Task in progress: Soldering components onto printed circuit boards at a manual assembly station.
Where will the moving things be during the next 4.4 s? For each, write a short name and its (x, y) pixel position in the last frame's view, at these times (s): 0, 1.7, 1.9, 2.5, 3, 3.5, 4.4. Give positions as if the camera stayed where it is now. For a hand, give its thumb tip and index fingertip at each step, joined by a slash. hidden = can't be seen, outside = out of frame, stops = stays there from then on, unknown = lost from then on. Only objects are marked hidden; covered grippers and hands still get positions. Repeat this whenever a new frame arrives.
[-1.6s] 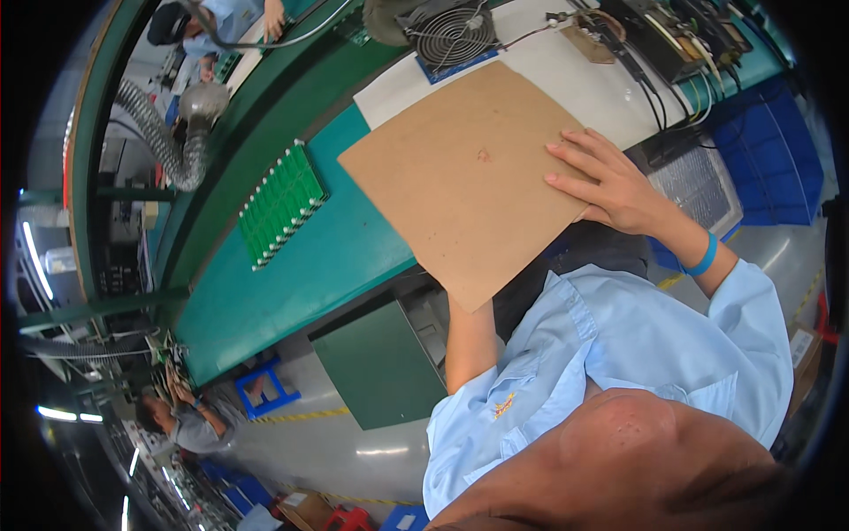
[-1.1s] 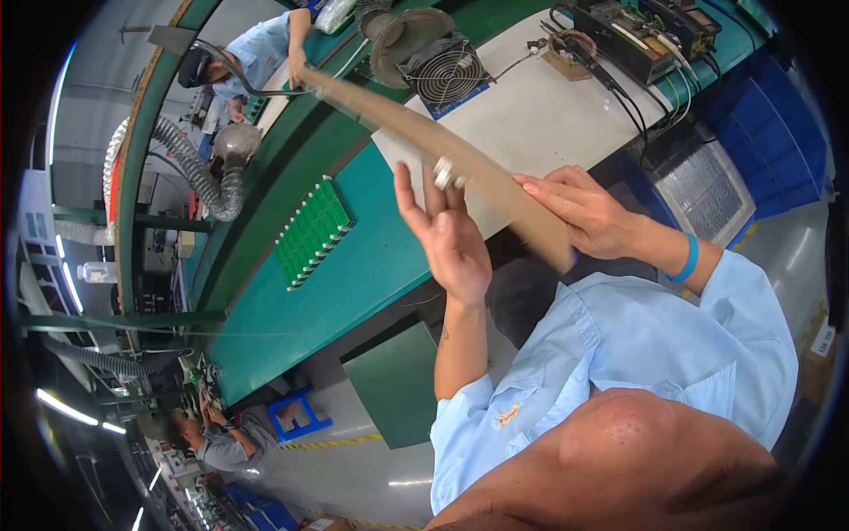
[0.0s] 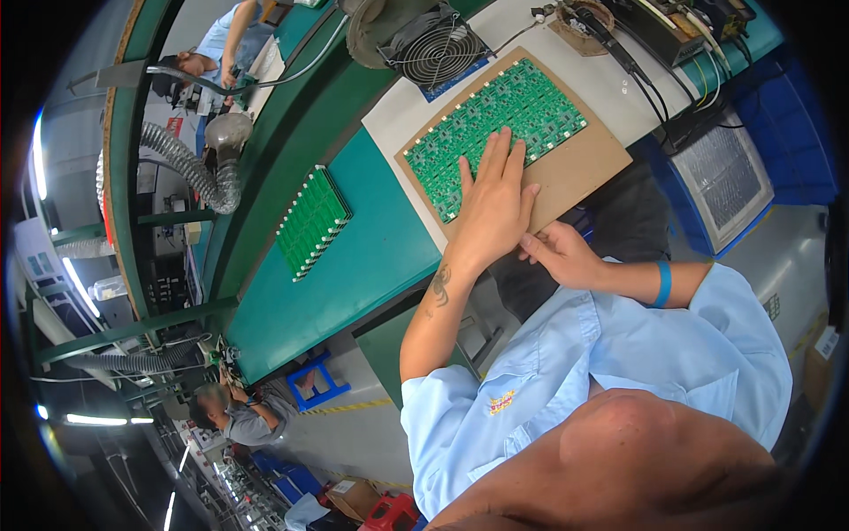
brown fiberboard sheet: (520, 157) (499, 170) stops
black soldering iron: (608, 42) (608, 42) (664, 69) (635, 121) (650, 101) (662, 136) (650, 155)
thin silver solder wire: hidden hidden hidden (396, 228) (439, 173) (415, 171) (401, 167)
left hand: (531, 188)/(518, 147) (449, 288)/(448, 290) (489, 309)/(487, 310) (587, 184)/(589, 174) (545, 145)/(543, 138) (547, 141)/(545, 136) (547, 135)/(546, 129)
right hand: (523, 242)/(518, 242) (682, 62)/(639, 39) (692, 88)/(684, 68) (612, 173)/(618, 121) (646, 143)/(637, 108) (658, 177)/(655, 143) (649, 191)/(641, 160)

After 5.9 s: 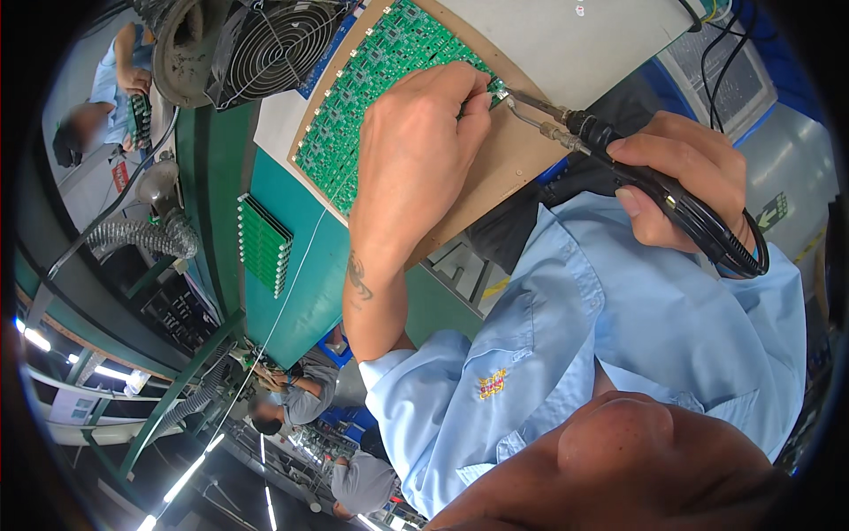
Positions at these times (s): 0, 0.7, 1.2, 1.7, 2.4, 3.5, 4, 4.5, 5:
brown fiberboard sheet: (435, 122) (435, 122) (430, 131) (425, 134) (425, 134) (425, 134) (418, 140) stops
green circuit board panel: (390, 97) (390, 97) (388, 109) (384, 112) (384, 112) (384, 112) (380, 117) (383, 115) (386, 110)
black soldering iron: (630, 162) (644, 157) (625, 176) (604, 190) (596, 182) (601, 189) (604, 188) (581, 199) (571, 196)
thin silver solder wire: (295, 276) (283, 281) (292, 296) (281, 289) (281, 287) (278, 287) (271, 293) stops
left hand: (472, 105)/(469, 99) (474, 116)/(473, 102) (444, 123)/(440, 115) (453, 125)/(453, 121) (456, 123)/(456, 115) (460, 124)/(461, 113) (437, 130)/(436, 124) (437, 144)/(437, 134) (436, 142)/(439, 125)
right hand: (626, 197)/(619, 148) (638, 199)/(633, 149) (625, 217)/(620, 162) (604, 225)/(595, 176) (602, 216)/(582, 173) (602, 229)/(591, 180) (602, 230)/(596, 176) (586, 235)/(570, 196) (579, 228)/(556, 192)

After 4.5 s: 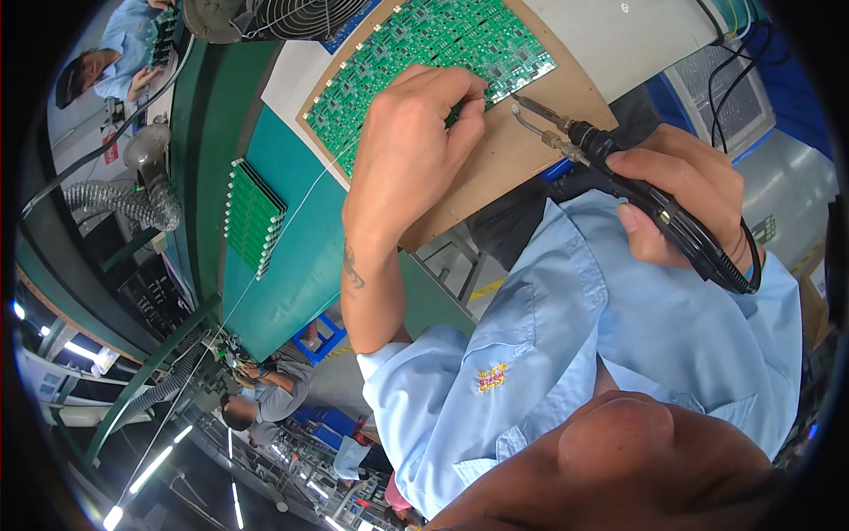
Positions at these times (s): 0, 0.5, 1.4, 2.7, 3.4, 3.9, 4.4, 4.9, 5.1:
black soldering iron: (626, 170) (614, 167) (611, 171) (598, 185) (585, 181) (582, 180) (582, 184) (589, 189) (581, 191)
thin silver solder wire: (265, 259) (265, 255) (261, 248) (262, 276) (269, 275) (270, 273) (268, 275) (263, 273) (269, 291)
left hand: (475, 107)/(475, 99) (473, 106)/(477, 91) (477, 106)/(478, 91) (447, 120)/(447, 114) (447, 120)/(448, 114) (450, 120)/(448, 116) (449, 123)/(447, 118) (433, 126)/(432, 122) (425, 130)/(425, 126)
right hand: (626, 208)/(618, 163) (617, 203)/(604, 159) (615, 205)/(603, 164) (601, 220)/(589, 177) (593, 217)/(576, 174) (589, 215)/(571, 174) (589, 218)/(574, 179) (594, 225)/(582, 179) (584, 228)/(571, 186)

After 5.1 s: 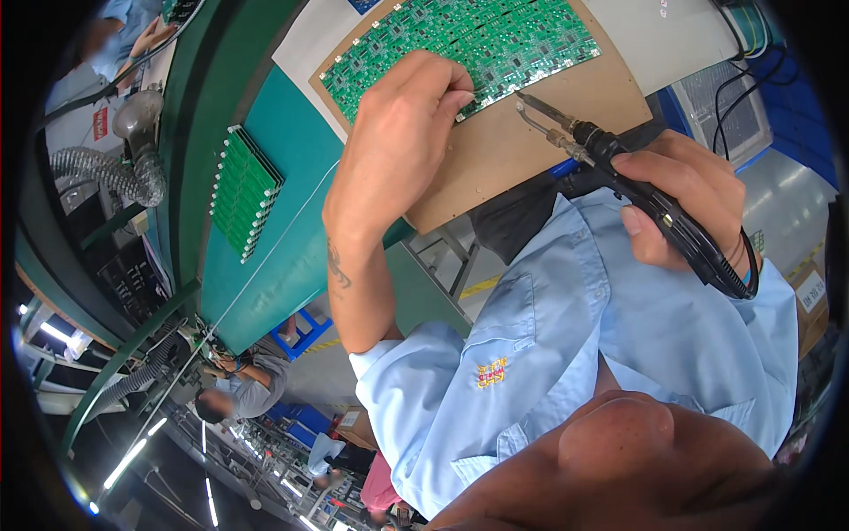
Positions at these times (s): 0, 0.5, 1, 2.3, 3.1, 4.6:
black soldering iron: (629, 173) (611, 178) (603, 174) (629, 158) (706, 122) outside
thin silver solder wire: (263, 265) (267, 244) (266, 247) (244, 270) (320, 313) (306, 293)
left hand: (462, 99)/(463, 94) (463, 107)/(464, 102) (467, 101)/(467, 94) (470, 104)/(466, 102) (333, 213)/(335, 214) (316, 223)/(320, 224)
right hand: (627, 211)/(621, 166) (614, 214)/(605, 169) (607, 207)/(593, 165) (627, 207)/(621, 159) (689, 132)/(700, 91) (713, 14)/outside

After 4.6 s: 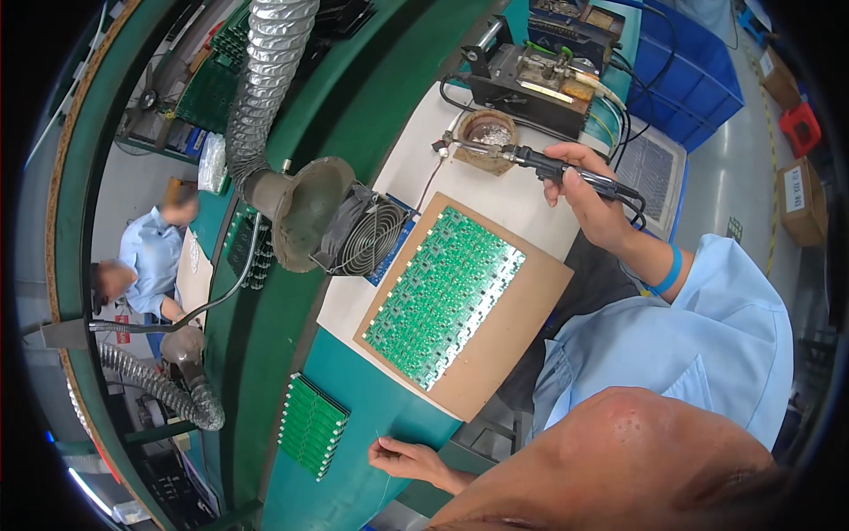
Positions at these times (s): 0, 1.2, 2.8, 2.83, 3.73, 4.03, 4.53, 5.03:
black soldering iron: (554, 166) (558, 234) (576, 294) (570, 297) (558, 326) (552, 331) stops
thin silver solder wire: (385, 491) outside (353, 449) (350, 445) (317, 426) (327, 434) stops
left hand: (379, 439)/(381, 439) (454, 418)/(454, 421) (459, 329)/(458, 325) (460, 326)/(458, 322) (453, 335)/(453, 332) stops
right hand: (562, 175)/(550, 151) (567, 284)/(559, 254) (589, 318)/(569, 286) (589, 320)/(569, 290) (568, 346)/(549, 327) (562, 349)/(543, 330) (556, 348)/(537, 332) (555, 351)/(537, 333)

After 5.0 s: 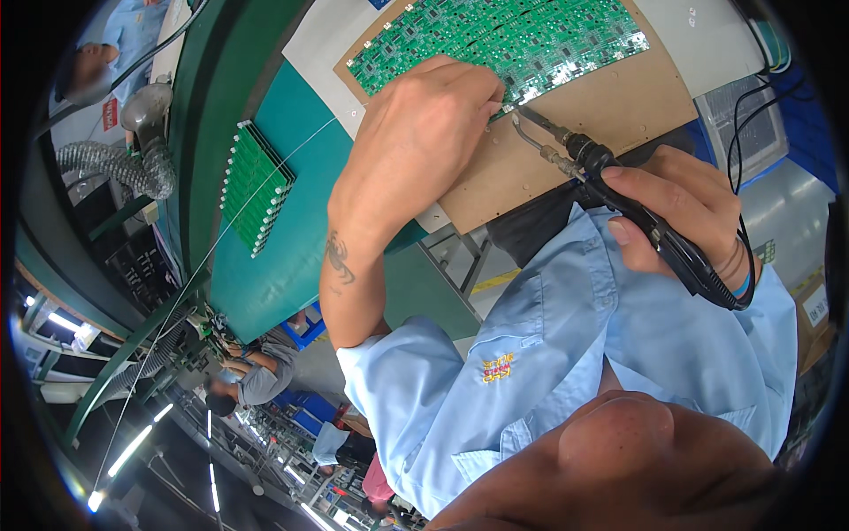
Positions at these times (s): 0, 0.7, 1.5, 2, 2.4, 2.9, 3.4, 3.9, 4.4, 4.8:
black soldering iron: (621, 189) (697, 149) (732, 53) (648, 196) (617, 210) (600, 199) (592, 196) (590, 197) (591, 203) (605, 215)
thin silver solder wire: (236, 215) (226, 227) (252, 272) (240, 246) (220, 234) (237, 234) (232, 231) (234, 234) (235, 237) (231, 243)
left hand: (475, 110)/(484, 97) (479, 108)/(475, 106) (439, 118)/(438, 106) (440, 124)/(442, 119) (454, 121)/(458, 114) (451, 121)/(456, 112) (452, 122)/(457, 112) (461, 123)/(461, 115) (462, 123)/(459, 119) (446, 127)/(448, 117)
right hand: (615, 219)/(611, 177) (682, 165)/(685, 117) (741, 92)/(733, 33) (643, 241)/(649, 178) (614, 243)/(610, 203) (602, 230)/(589, 193) (593, 226)/(580, 189) (591, 226)/(578, 190) (591, 233)/(580, 195) (602, 245)/(595, 206)

